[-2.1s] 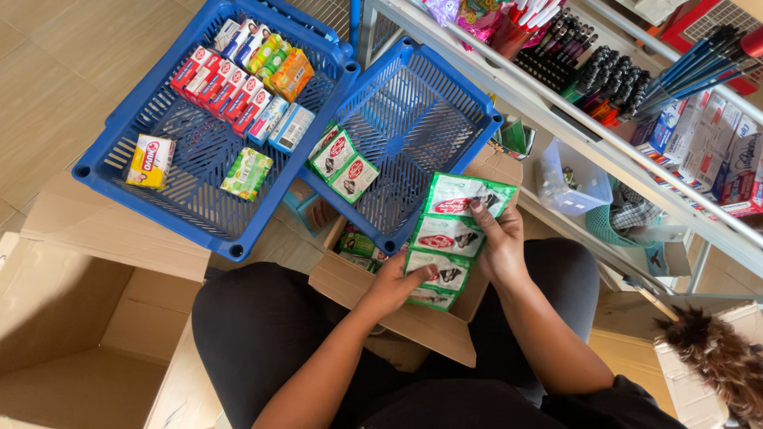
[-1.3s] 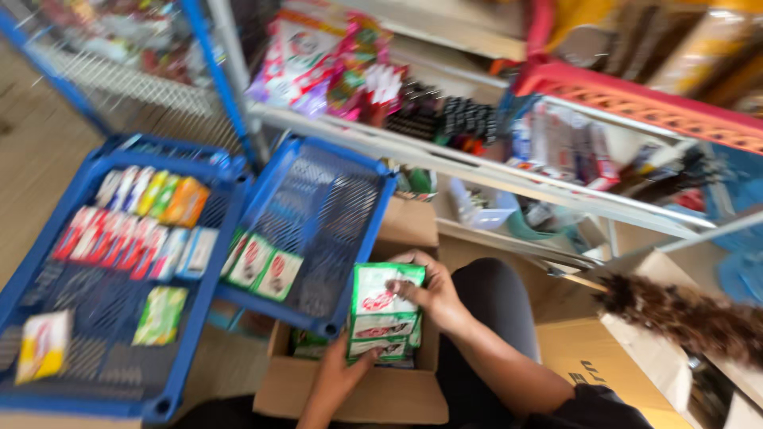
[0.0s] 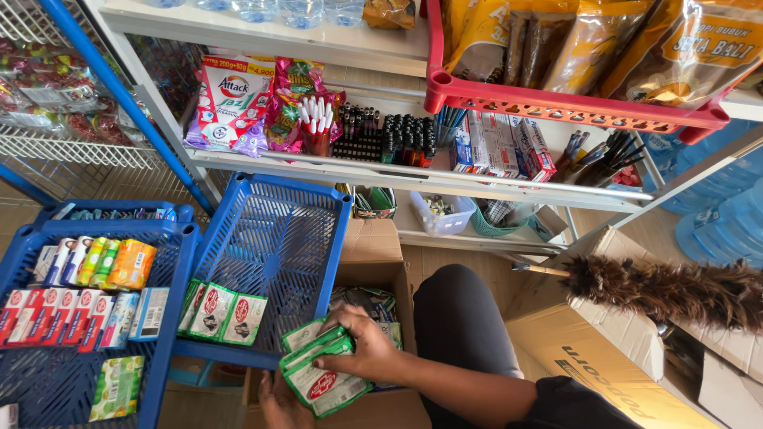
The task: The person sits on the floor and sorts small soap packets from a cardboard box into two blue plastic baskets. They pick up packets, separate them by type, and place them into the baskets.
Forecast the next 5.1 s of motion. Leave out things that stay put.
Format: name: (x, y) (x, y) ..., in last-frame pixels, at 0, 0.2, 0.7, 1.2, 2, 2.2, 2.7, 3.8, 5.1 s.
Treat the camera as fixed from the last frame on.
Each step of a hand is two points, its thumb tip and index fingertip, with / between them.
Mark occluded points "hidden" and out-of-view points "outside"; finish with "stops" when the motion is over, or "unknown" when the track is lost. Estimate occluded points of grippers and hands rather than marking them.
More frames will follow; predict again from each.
green Lifebuoy sachet strip: (324, 367) (322, 371) (322, 369) (299, 383) (314, 363) (313, 321) (286, 326) (224, 296) (211, 303)
green Lifebuoy sachet strip: (224, 315) (224, 315) (224, 315) (224, 315) (224, 315) (211, 314) (227, 292) (200, 297) (187, 308)
white and green Clear sachet strip: hidden hidden hidden hidden (378, 357) (378, 357) (378, 357) (378, 357) (364, 331)
left hand: (268, 377)/(294, 353) (311, 377)/(297, 357) (271, 371)/(288, 338) (306, 376)/(271, 355) (328, 373)/(304, 346) (269, 323)/(244, 310) (248, 308)/(245, 304) (252, 314)/(232, 288) (264, 319)/(239, 306)
right hand: (318, 366)/(319, 334) (319, 365)/(316, 320) (322, 360)/(328, 342) (312, 370)/(291, 327) (339, 369)/(320, 344) (333, 321)/(324, 299) (305, 309)/(283, 309) (281, 289)/(254, 266) (385, 316)/(376, 315)

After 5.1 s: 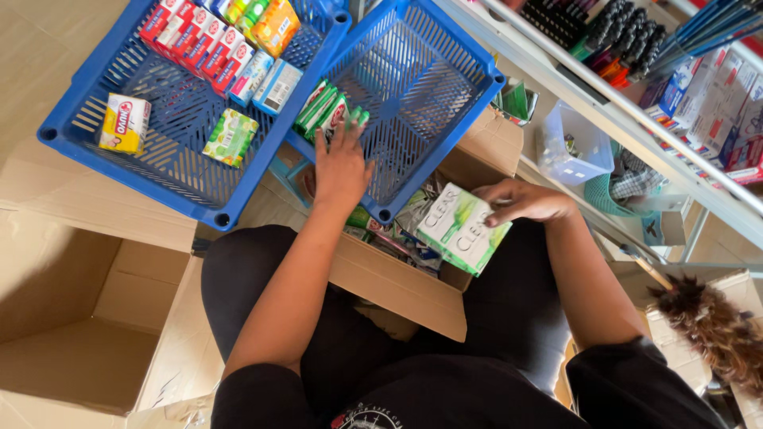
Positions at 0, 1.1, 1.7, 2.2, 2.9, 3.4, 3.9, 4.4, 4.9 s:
green Lifebuoy sachet strip: (337, 120) (342, 124) (336, 121) (337, 129) (351, 129) (342, 128) (357, 137) stops
white and green Clear sachet strip: (463, 226) (430, 160) (407, 158) (404, 170) (410, 181) (401, 173) (416, 171) (459, 141) (452, 154)
left hand: (371, 164)/(355, 139) (363, 160)/(338, 130) (371, 165)/(349, 135) (371, 182)/(350, 151) (393, 155)/(380, 155) (385, 162)/(384, 154) (415, 147)/(404, 148) (451, 193)/(431, 139) (431, 173)/(427, 143)
right hand: (490, 225)/(477, 220) (460, 164)/(453, 154) (432, 165)/(446, 153) (427, 174)/(429, 170) (422, 189)/(424, 184) (420, 186)/(418, 181) (426, 182)/(431, 148) (472, 164)/(462, 139) (485, 148)/(474, 141)

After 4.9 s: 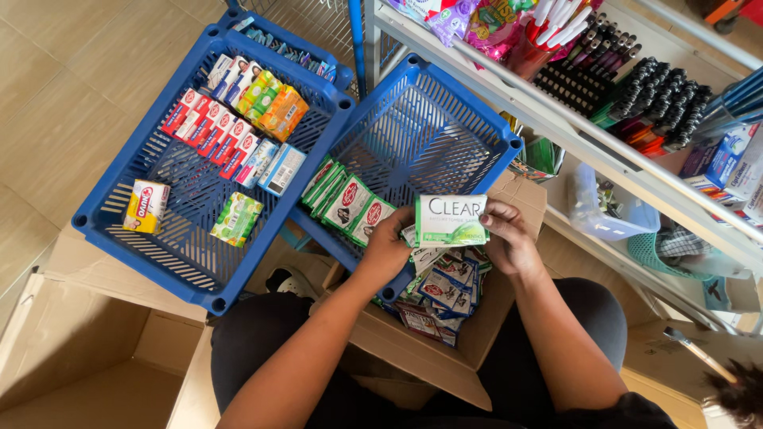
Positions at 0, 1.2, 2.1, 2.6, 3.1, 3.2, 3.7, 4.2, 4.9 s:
white and green Clear sachet strip: (451, 223) (428, 212) (481, 229) (459, 226) (426, 219) (430, 211) (457, 215) (456, 235) (462, 228)
left hand: (430, 241)/(427, 210) (393, 207)/(393, 202) (463, 276)/(455, 197) (449, 242)/(442, 235) (420, 214)/(416, 204) (416, 210)/(398, 194) (458, 235)/(422, 187) (455, 253)/(441, 217) (456, 245)/(441, 214)
right hand: (486, 216)/(476, 207) (455, 236)/(458, 193) (524, 201)/(526, 193) (495, 203)/(469, 190) (426, 252)/(418, 237) (437, 239)/(434, 220) (474, 224)/(463, 219) (473, 236)/(468, 230) (464, 243)/(468, 228)

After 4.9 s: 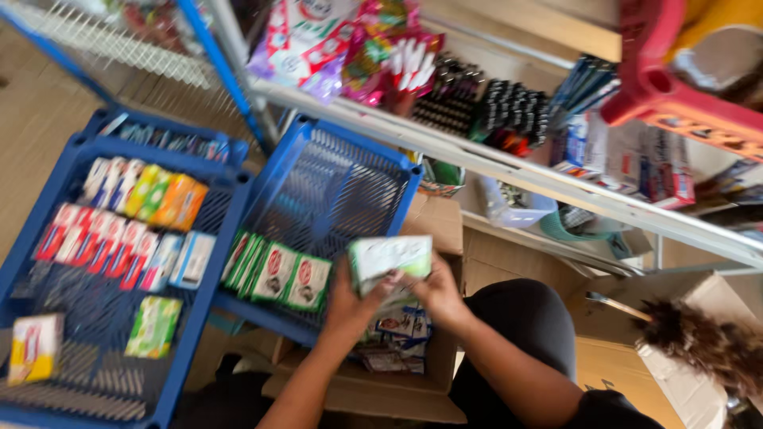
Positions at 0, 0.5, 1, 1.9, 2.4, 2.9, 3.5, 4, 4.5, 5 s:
white and green Clear sachet strip: (390, 263) (417, 259) (402, 261) (419, 262) (407, 269) (411, 263) (423, 242) (392, 270) (400, 312) (410, 269)
left hand: (388, 283)/(366, 256) (384, 272)/(394, 270) (389, 284)/(367, 251) (374, 270)/(386, 260) (410, 296)/(371, 251) (367, 273)/(378, 257) (398, 294)/(380, 261) (372, 276)/(362, 244) (411, 337)/(394, 293) (332, 293)/(308, 266)
right hand: (396, 277)/(396, 260) (443, 242)/(432, 236) (411, 253)/(405, 241) (442, 255)/(443, 203) (414, 268)/(406, 240) (439, 262)/(423, 230) (457, 228)/(436, 213) (394, 280)/(400, 229) (419, 343)/(405, 312) (418, 280)/(408, 250)

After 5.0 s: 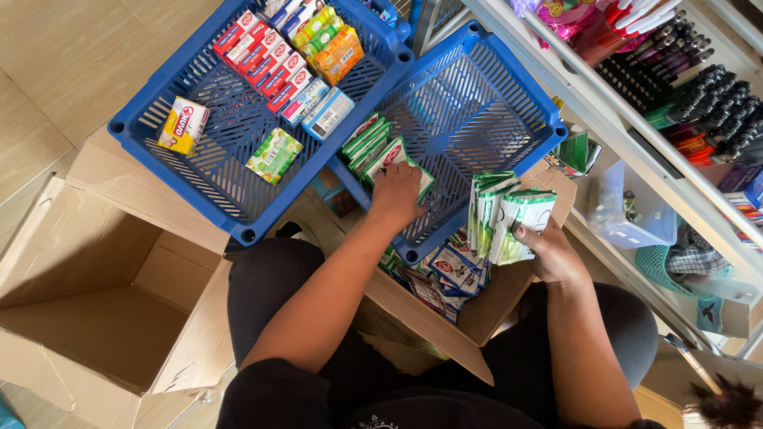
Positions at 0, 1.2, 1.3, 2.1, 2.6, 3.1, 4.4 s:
green Lifebuoy sachet strip: (391, 164) (372, 139) (371, 138) (380, 146) stops
white and green Clear sachet strip: (509, 218) (410, 179) (410, 167) (408, 178) (408, 182) (407, 177) (398, 181)
blue Lifebuoy sachet strip: (457, 271) (457, 271) (457, 271) (457, 271) (452, 270) (445, 280) (492, 166)
left hand: (420, 208)/(412, 173) (396, 173)/(389, 152) (408, 183)/(394, 154) (402, 201)/(396, 149) (403, 208)/(395, 151) (402, 205)/(393, 147) (468, 195)/(471, 180)
right hand: (517, 229)/(512, 202) (414, 202)/(419, 139) (412, 192)/(415, 137) (480, 258)/(470, 252) (466, 265)/(478, 249) (471, 295)/(458, 283) (488, 197)/(509, 152)

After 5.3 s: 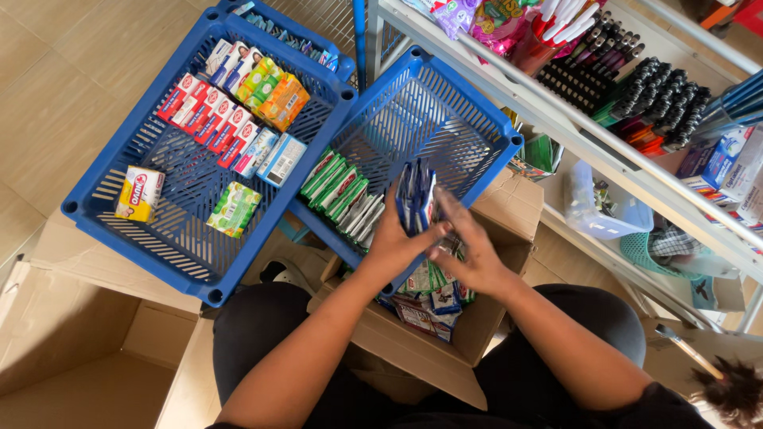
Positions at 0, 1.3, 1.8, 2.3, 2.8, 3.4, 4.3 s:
white and green Clear sachet strip: (362, 216) (360, 213) (365, 196) (373, 203) (355, 199) (353, 202) hidden
blue Lifebuoy sachet strip: (416, 199) (465, 190) (461, 192) (379, 240) (387, 224) stops
left hand: (442, 229)/(412, 182) (396, 255)/(406, 203) (381, 218)/(387, 176) (359, 208)/(367, 189) (378, 250)/(387, 186) (373, 237)/(377, 183) (373, 232)/(381, 184)
right hand: (429, 252)/(445, 189) (461, 204)/(465, 176) (456, 206)/(462, 176) (405, 240)/(375, 225) (388, 240)/(382, 195) (460, 283)/(451, 270) (450, 298)/(463, 292)

